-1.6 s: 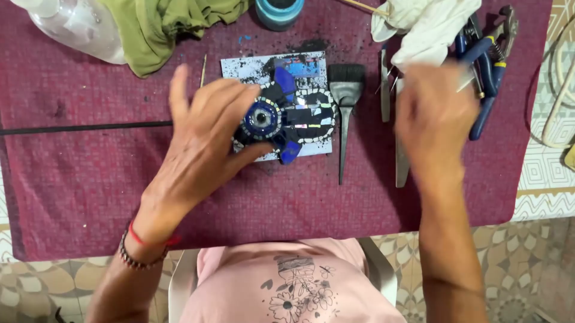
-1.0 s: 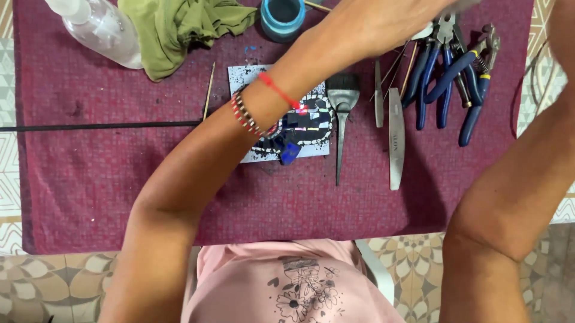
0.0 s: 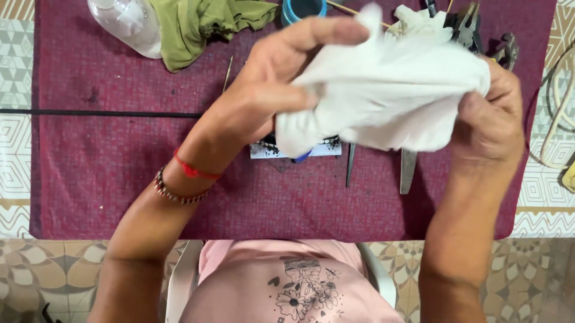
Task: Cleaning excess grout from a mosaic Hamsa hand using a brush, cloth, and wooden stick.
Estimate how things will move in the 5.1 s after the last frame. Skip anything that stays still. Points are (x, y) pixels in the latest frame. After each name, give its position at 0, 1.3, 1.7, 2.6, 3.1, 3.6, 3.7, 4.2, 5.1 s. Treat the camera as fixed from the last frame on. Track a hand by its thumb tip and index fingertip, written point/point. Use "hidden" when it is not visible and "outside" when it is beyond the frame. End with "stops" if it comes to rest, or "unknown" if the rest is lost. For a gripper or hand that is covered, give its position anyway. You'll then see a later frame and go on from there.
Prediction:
white cloth rag: (386, 92) (310, 173) (303, 122) (348, 164) (300, 169) (413, 201) (405, 180) (320, 157) (311, 132)
left hand: (316, 104)/(357, 34) (273, 158)/(294, 137) (245, 119)/(247, 81) (276, 180)/(276, 150) (249, 162)/(247, 111) (338, 225)/(358, 209) (339, 206)/(350, 188) (305, 140)/(307, 105) (293, 155)/(292, 137)
right hand: (458, 103)/(446, 66) (351, 213)/(322, 181) (397, 127)/(407, 115) (424, 202)/(371, 164) (368, 205)/(351, 200) (468, 211)/(440, 138) (420, 180)/(415, 143) (322, 159)/(320, 146) (318, 133)/(297, 105)

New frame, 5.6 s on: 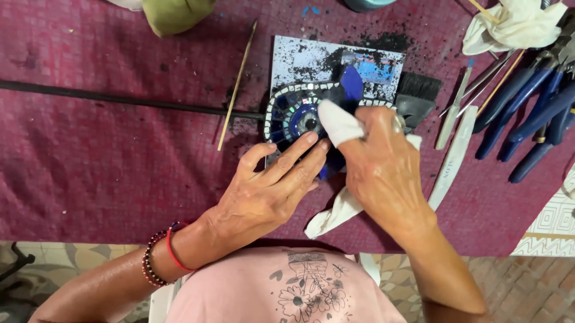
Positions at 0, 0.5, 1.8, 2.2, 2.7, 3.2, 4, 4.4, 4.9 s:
white cloth rag: (346, 144) (345, 135) (332, 120) (330, 121) (316, 128) (322, 119) (324, 117) (334, 116) (342, 154)
thin wooden stick: (237, 86) (237, 86) (237, 86) (237, 86) (237, 86) (237, 86) (237, 86) (237, 86) (236, 73)
left hand: (319, 176)/(324, 153) (317, 174)/(321, 153) (313, 176)/(320, 155) (316, 178)/(318, 156) (317, 179)/(314, 164) (318, 180)/(315, 160) (319, 181)/(315, 160) (325, 179)/(316, 156) (300, 143)/(271, 87)
right hand: (360, 138)/(338, 107) (355, 128)/(351, 119) (347, 104)/(342, 107) (337, 104)/(348, 120) (335, 116)/(308, 108) (331, 105)/(303, 101) (325, 107)/(319, 99) (347, 108)/(331, 101) (342, 155)/(307, 134)

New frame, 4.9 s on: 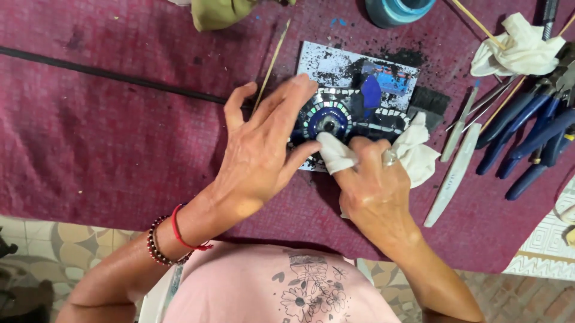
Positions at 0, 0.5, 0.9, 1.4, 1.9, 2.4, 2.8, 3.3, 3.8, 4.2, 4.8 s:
white cloth rag: (359, 156) (354, 141) (352, 139) (345, 137) (344, 146) (341, 146) (348, 132) (363, 146) (365, 143) (372, 139) (356, 141)
right hand: (359, 158)/(328, 135) (357, 143)/(323, 119) (351, 143)/(329, 115) (346, 142)/(328, 111) (351, 151)/(329, 121) (347, 152)/(325, 121) (352, 141)/(335, 106) (364, 154)/(359, 124) (374, 141)/(367, 121) (360, 136)/(351, 115) (349, 105)/(341, 105)

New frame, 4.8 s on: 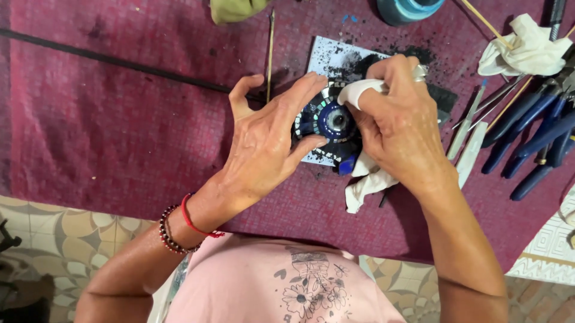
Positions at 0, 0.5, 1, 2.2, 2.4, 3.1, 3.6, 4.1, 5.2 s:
white cloth rag: (364, 135) (356, 137) (361, 138) (433, 138) (447, 132) (396, 165) (379, 177) (338, 152) (337, 164)
left hand: (329, 134)/(314, 80) (329, 137)/(307, 76) (328, 139)/(308, 76) (408, 163)/(396, 157) (398, 167)/(394, 164) (390, 149)/(383, 135) (311, 142)/(330, 126) (303, 109)/(305, 94) (304, 110)/(306, 93)
right hand: (358, 99)/(349, 99) (345, 97)/(333, 113) (347, 97)/(344, 119) (452, 171)/(421, 124) (472, 152)/(440, 135) (397, 168)/(396, 174) (369, 165)/(382, 163) (326, 153)/(314, 134) (332, 171)/(321, 150)

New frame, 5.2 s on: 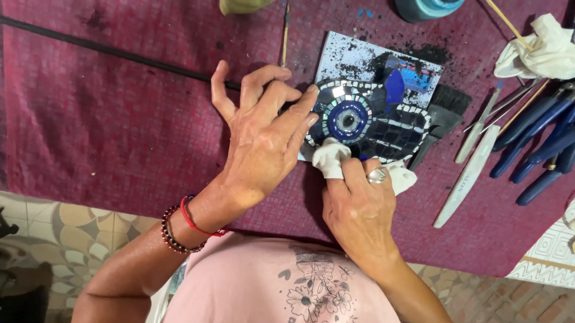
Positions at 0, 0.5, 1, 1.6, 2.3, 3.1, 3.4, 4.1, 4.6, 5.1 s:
white cloth rag: (346, 165) (361, 165) (361, 168) (386, 164) (380, 167) (367, 164) (372, 141) (390, 160) (417, 176) (376, 128)
left hand: (314, 109)/(317, 92) (316, 108)/(319, 93) (317, 108)/(321, 92) (318, 106)/(320, 93) (318, 108)/(322, 95) (320, 108)/(321, 96) (322, 109)/(321, 96) (332, 113)/(326, 97) (387, 183)/(400, 171) (354, 163)/(354, 152)
right hand: (340, 172)/(330, 150) (369, 159)/(369, 151) (362, 151)/(369, 158) (407, 139)/(405, 161) (400, 144)/(392, 162) (363, 170)/(370, 163) (366, 141)/(374, 151) (393, 160)/(392, 178) (411, 165)/(409, 155) (385, 126)/(383, 121)

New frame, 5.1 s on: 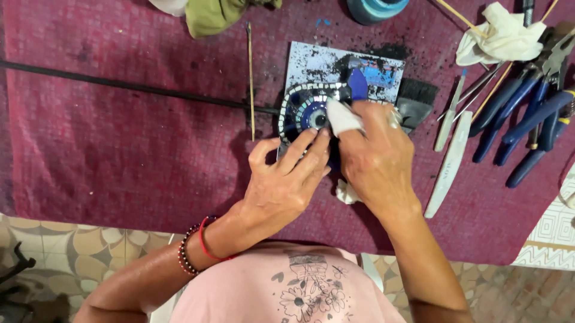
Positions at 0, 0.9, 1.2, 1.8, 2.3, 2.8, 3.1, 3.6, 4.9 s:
white cloth rag: (344, 126) (345, 105) (343, 108) (346, 104) (351, 100) (364, 95) (361, 100) (361, 145) (380, 120)
right hand: (352, 123)/(349, 118) (356, 107)/(344, 79) (354, 110)/(338, 85) (358, 118)/(344, 81) (360, 112)/(355, 91) (377, 108)/(368, 73) (375, 112)/(368, 78) (376, 151)/(366, 122) (384, 136)/(377, 127)

